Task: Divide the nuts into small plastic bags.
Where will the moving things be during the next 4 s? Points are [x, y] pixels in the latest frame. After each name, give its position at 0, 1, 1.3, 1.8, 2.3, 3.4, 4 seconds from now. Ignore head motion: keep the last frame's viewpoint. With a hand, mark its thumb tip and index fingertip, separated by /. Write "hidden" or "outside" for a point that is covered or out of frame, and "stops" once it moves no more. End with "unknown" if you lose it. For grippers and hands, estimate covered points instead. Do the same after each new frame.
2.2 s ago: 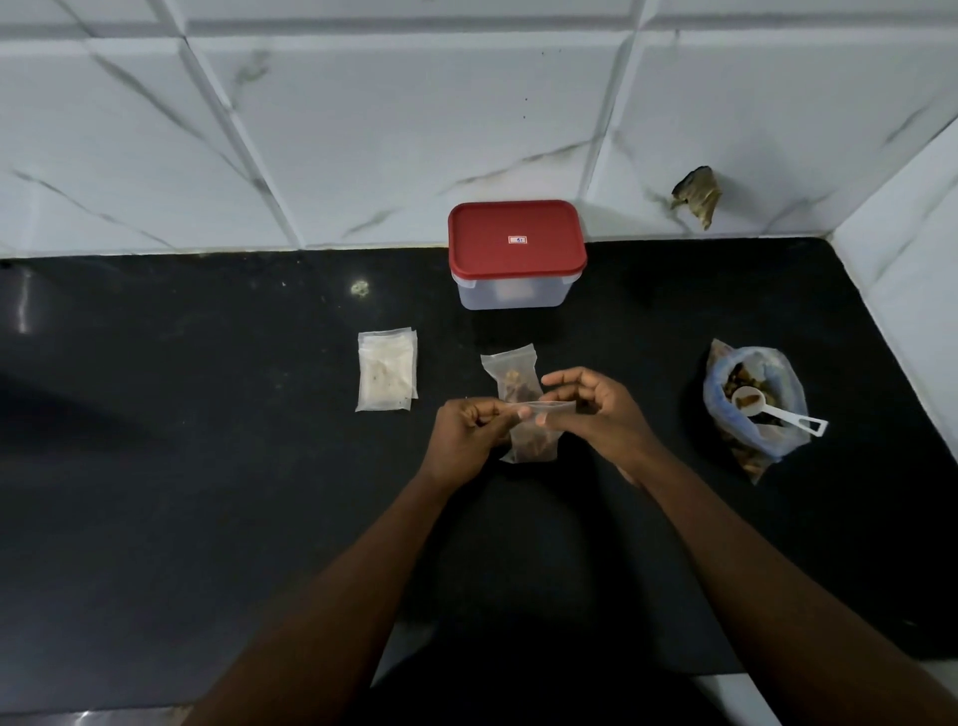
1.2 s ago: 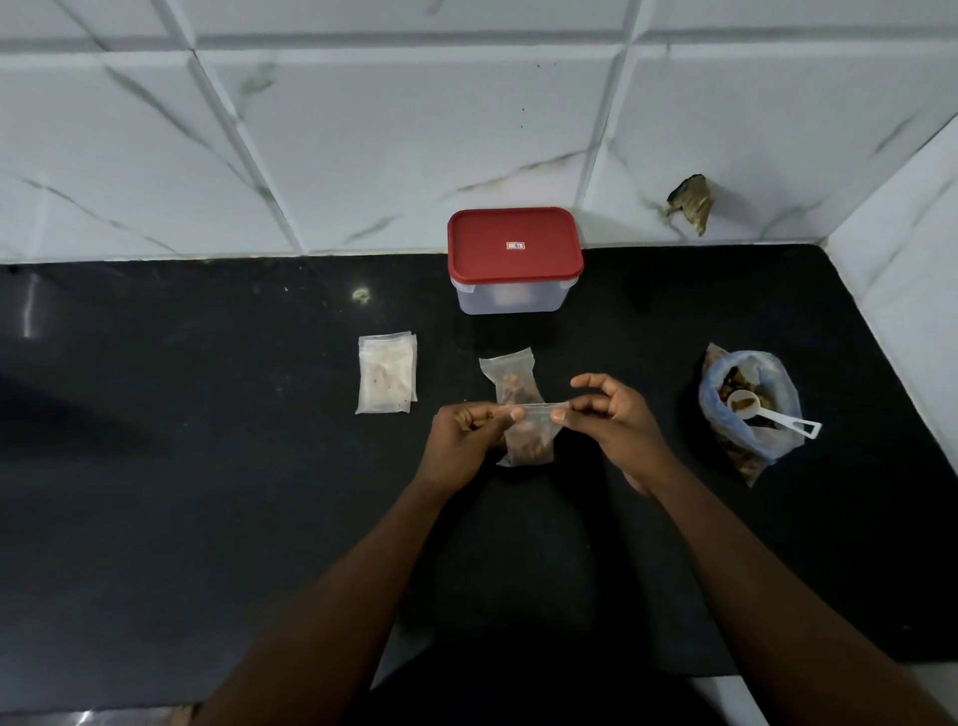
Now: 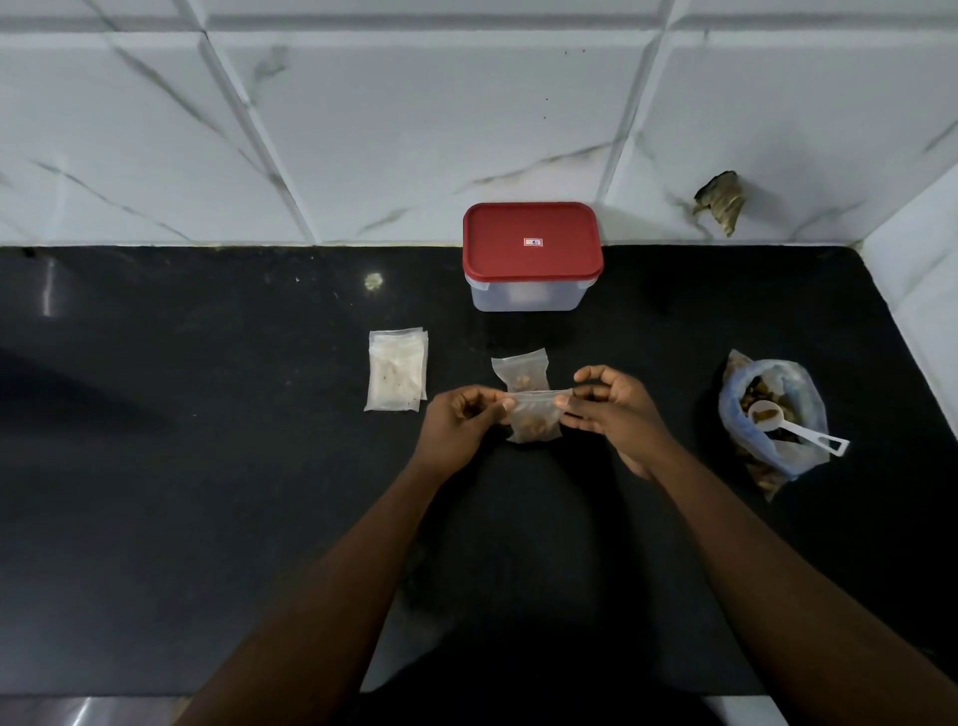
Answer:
small clear zip bag: [397, 370] [397, 370] [397, 370] [397, 370] [392, 370] [450, 359] [605, 398]
left hand: [506, 403]/[511, 404] [496, 376]/[500, 374] [497, 382]/[499, 380] [435, 378]/[431, 368] [378, 375]/[368, 360] [464, 369]/[429, 331] [627, 430]/[590, 352]
right hand: [559, 402]/[568, 383] [543, 379]/[550, 366] [543, 379]/[553, 366] [481, 372]/[480, 365] [423, 374]/[421, 371] [477, 349]/[477, 346] [623, 407]/[614, 413]

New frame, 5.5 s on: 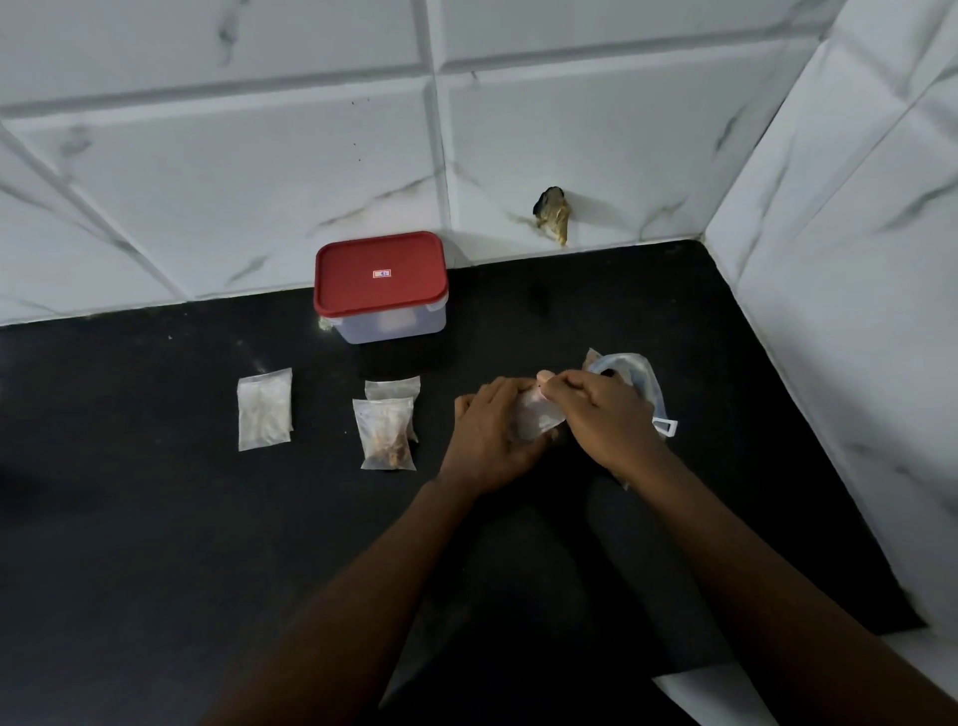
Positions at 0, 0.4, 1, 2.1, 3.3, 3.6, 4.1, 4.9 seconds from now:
small clear zip bag: [536, 413] [538, 410] [557, 409] [577, 409] [567, 416] [574, 412] stops
white plastic measuring spoon: [659, 425] [659, 425] [659, 425] [659, 425] [645, 389] [630, 386] [647, 381] [625, 398]
left hand: [558, 430]/[535, 385] [566, 433]/[543, 382] [587, 423]/[568, 382] [600, 415]/[580, 380] [584, 438]/[572, 393] [597, 436]/[581, 392] [586, 434]/[576, 390] [586, 431]/[576, 387]
right hand: [549, 371]/[540, 392] [549, 402]/[542, 404] [579, 395]/[574, 387] [630, 384]/[634, 376] [660, 402]/[662, 390] [637, 396]/[636, 386] [667, 389]/[665, 381] [639, 404]/[637, 394]

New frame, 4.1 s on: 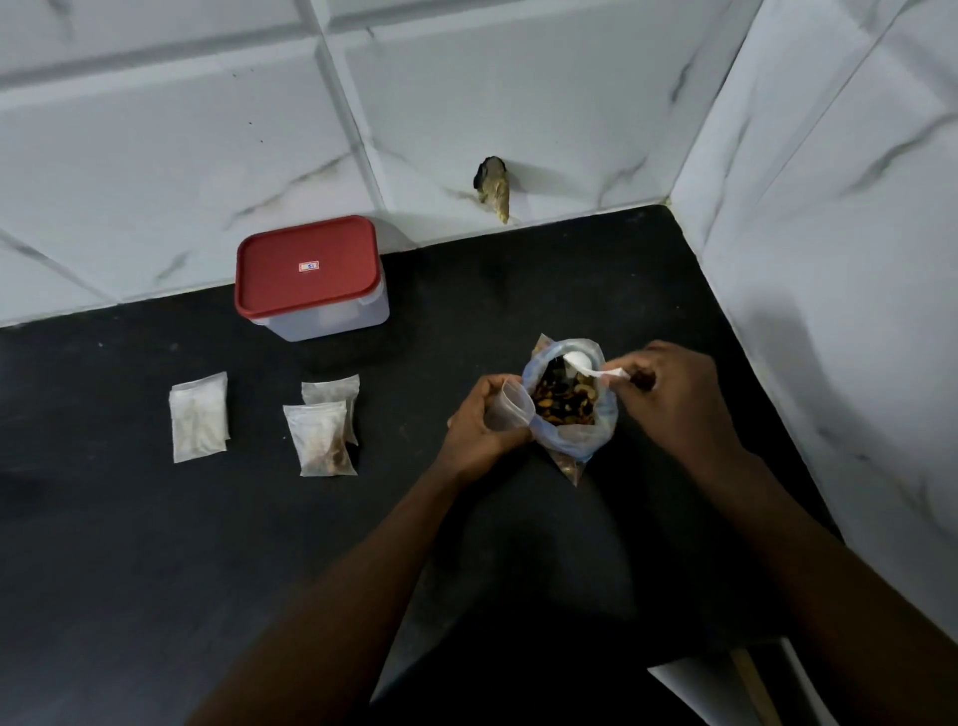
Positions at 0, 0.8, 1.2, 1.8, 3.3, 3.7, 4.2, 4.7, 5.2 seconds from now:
white plastic measuring spoon: [594, 371] [570, 389] [562, 399] [574, 401] [527, 411] [528, 409] [526, 410] [528, 411] [582, 378]
right hand: [611, 381]/[609, 372] [583, 397]/[581, 387] [585, 399]/[582, 393] [604, 407]/[597, 401] [567, 423]/[558, 419] [570, 429]/[566, 421] [569, 427]/[565, 417] [570, 424]/[567, 413] [617, 386]/[626, 369]

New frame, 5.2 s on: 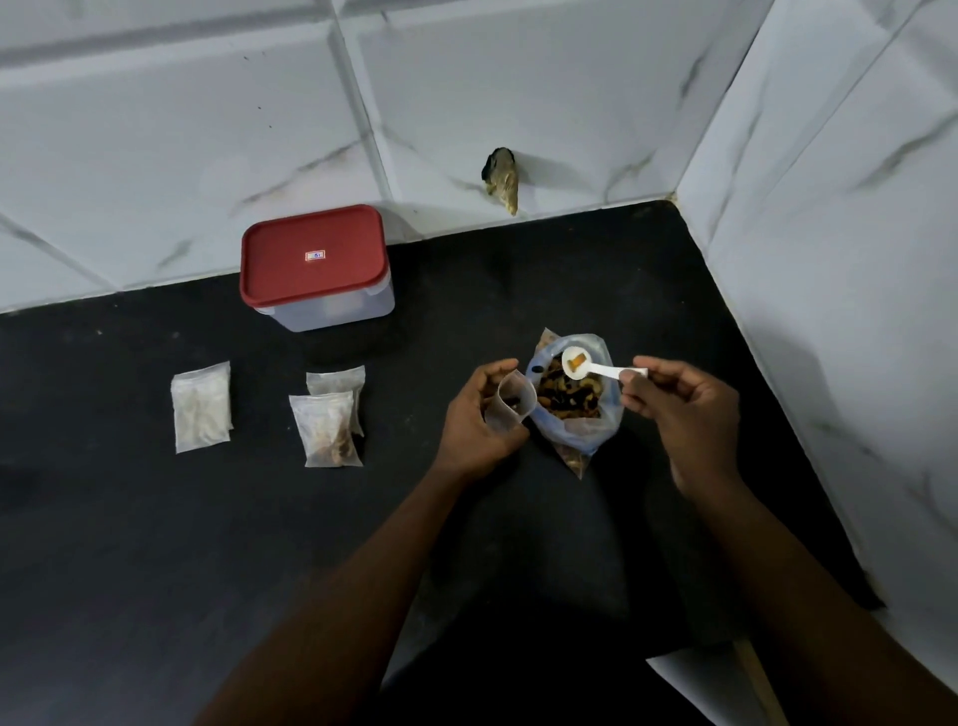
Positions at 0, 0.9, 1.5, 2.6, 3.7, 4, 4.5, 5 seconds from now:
small clear zip bag: [509, 403] [505, 408] [508, 413] [511, 419] [512, 425] stops
white plastic measuring spoon: [597, 368] [590, 375] [581, 390] [570, 401] [568, 398] [571, 402] stops
left hand: [523, 427]/[514, 366] [516, 434]/[512, 391] [521, 439]/[515, 396] [528, 449]/[517, 401] [527, 452]/[520, 402] [526, 453]/[521, 407] [528, 456]/[523, 408] [529, 452]/[526, 400]
right hand: [627, 379]/[635, 362] [604, 379]/[602, 365] [588, 397]/[586, 383] [590, 402]/[581, 390] [585, 403]/[578, 391] [594, 406]/[588, 396] [596, 409]/[591, 398] [600, 405]/[596, 392]

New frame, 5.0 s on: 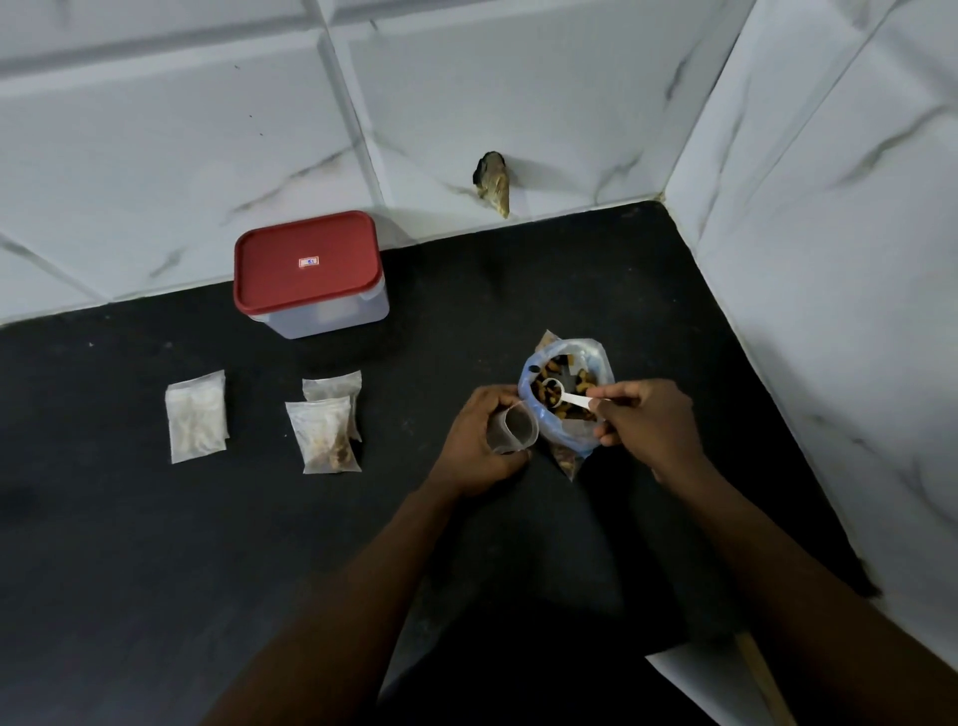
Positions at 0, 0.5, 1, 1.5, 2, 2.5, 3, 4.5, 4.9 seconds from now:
small clear zip bag: [512, 428] [508, 424] [507, 425] [502, 411] [503, 418] [502, 417] [503, 421] [504, 411] [508, 409]
white plastic measuring spoon: [573, 400] [573, 398] [578, 395] [577, 382] [534, 414] [529, 416] [527, 420] [596, 381] [580, 374]
left hand: [528, 452]/[522, 400] [526, 449]/[522, 404] [525, 448]/[522, 402] [525, 428]/[515, 392] [527, 436]/[511, 395] [523, 436]/[510, 394] [520, 440]/[506, 397] [525, 432]/[513, 394] [530, 433]/[512, 394]
right hand: [596, 403]/[592, 390] [600, 405]/[592, 394] [609, 409]/[596, 398] [611, 399]/[599, 386] [563, 426]/[557, 405] [564, 430]/[555, 412] [562, 435]/[553, 416] [617, 399]/[617, 384] [589, 385]/[585, 375]

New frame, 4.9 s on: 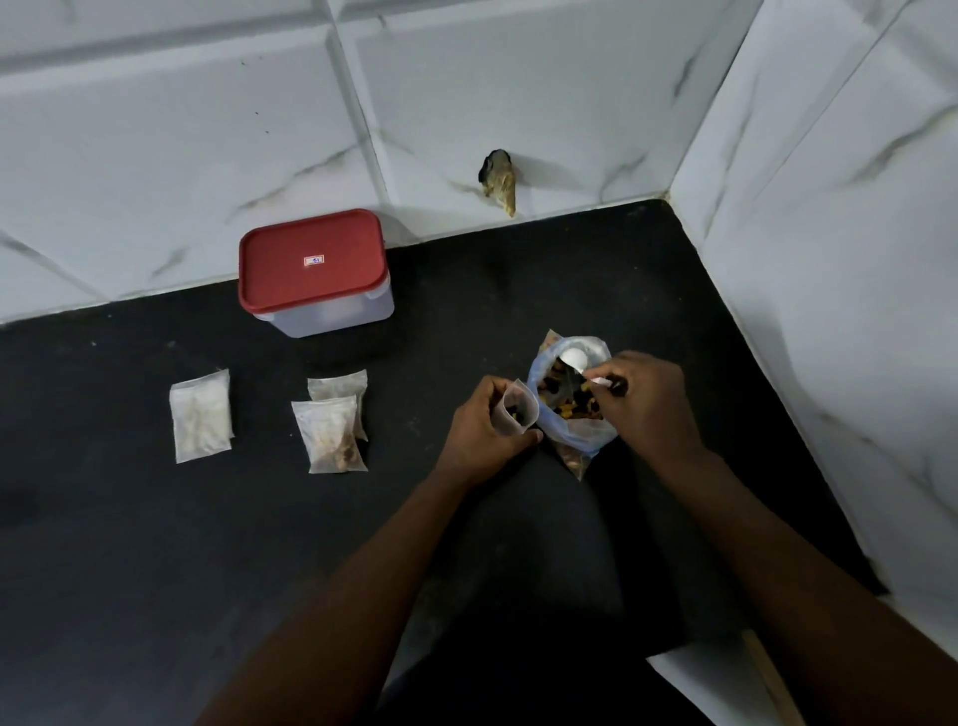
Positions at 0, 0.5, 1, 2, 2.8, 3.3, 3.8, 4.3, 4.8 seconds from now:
white plastic measuring spoon: [588, 373] [579, 386] [576, 398] [581, 405] [583, 411] [580, 401] [592, 389] [542, 405] [535, 422]
left hand: [538, 432]/[520, 394] [536, 434]/[523, 390] [536, 438]/[521, 394] [546, 431]/[524, 411] [544, 432]/[524, 414] [543, 432]/[527, 410] [543, 438]/[522, 405] [536, 434]/[519, 407] [546, 432]/[528, 412]
right hand: [597, 384]/[593, 374] [599, 397]/[592, 384] [598, 405]/[589, 391] [596, 409]/[584, 397] [601, 414]/[588, 405] [609, 406]/[596, 398] [622, 399]/[606, 390] [579, 411]/[564, 399] [549, 433]/[543, 414]

